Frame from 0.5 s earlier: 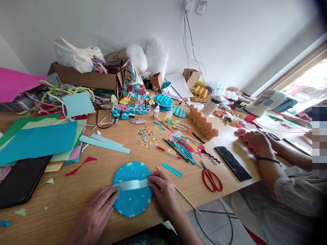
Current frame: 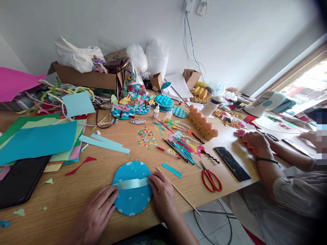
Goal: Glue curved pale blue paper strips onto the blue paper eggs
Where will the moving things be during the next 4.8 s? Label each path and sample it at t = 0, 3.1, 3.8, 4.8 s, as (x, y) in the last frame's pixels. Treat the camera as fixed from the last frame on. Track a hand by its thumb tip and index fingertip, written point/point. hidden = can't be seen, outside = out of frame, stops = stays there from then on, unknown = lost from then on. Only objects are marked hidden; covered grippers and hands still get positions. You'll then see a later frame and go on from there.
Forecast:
pale blue paper strip: (133, 184) (113, 172) (98, 168) (98, 168)
glue bottle with yellow label: (169, 116) (164, 145) (154, 166) (129, 163)
left hand: (110, 205)/(122, 191) (90, 181)/(97, 170) (114, 192)/(120, 183) (108, 198)/(121, 189)
right hand: (151, 180)/(146, 181) (164, 150)/(163, 146) (154, 169)/(159, 162) (123, 170)/(131, 162)

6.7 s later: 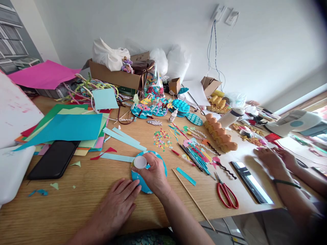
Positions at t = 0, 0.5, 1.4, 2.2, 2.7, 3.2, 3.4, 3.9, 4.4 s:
pale blue paper strip: (124, 159) (127, 160) (122, 180) (104, 166) stops
glue bottle with yellow label: (139, 164) (145, 162) (147, 164) (145, 163) (144, 165) (142, 165) (142, 165) stops
left hand: (135, 198)/(142, 189) (121, 163)/(130, 160) (119, 180)/(125, 183) (99, 147)/(105, 147) (136, 197)/(145, 186) (139, 198)/(145, 187) stops
right hand: (132, 164)/(140, 169) (137, 166)/(143, 165) (138, 170)/(144, 165) (137, 170)/(142, 164) (136, 170)/(142, 168) (135, 170)/(140, 169) (135, 168)/(141, 170) (135, 166)/(140, 170) (134, 166)/(141, 171)

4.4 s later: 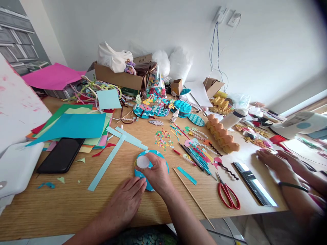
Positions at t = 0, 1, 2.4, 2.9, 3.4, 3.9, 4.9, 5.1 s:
right hand: (136, 162)/(142, 168) (137, 164)/(141, 162) (136, 162)/(139, 165) (136, 166)/(139, 163) (138, 165)/(140, 162) (138, 164)/(140, 162) stops

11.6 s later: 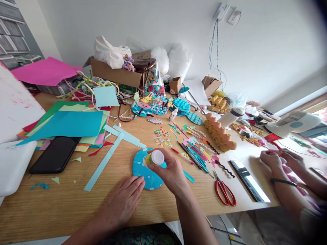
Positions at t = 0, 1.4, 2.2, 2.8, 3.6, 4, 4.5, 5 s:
right hand: (147, 165)/(148, 156) (153, 164)/(154, 157) (146, 166)/(147, 160) stops

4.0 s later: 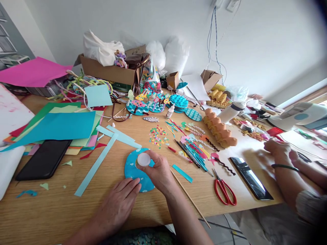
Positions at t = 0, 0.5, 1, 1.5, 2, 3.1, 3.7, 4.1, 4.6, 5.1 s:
glue bottle with yellow label: (143, 161) (143, 163) (143, 160) (148, 159) (159, 158) stops
left hand: (133, 194)/(141, 186) (133, 194)/(141, 187) (134, 194)/(141, 186) (133, 194)/(142, 186) (138, 191)/(144, 186) (145, 189)/(151, 183) stops
right hand: (138, 164)/(139, 164) (137, 165)/(139, 163) (138, 166)/(140, 162) (140, 163)/(142, 159) (152, 163)/(153, 157) (150, 162)/(152, 159) (150, 163)/(152, 162) (149, 162)/(152, 161) (149, 162)/(152, 161) (151, 162)/(153, 159)

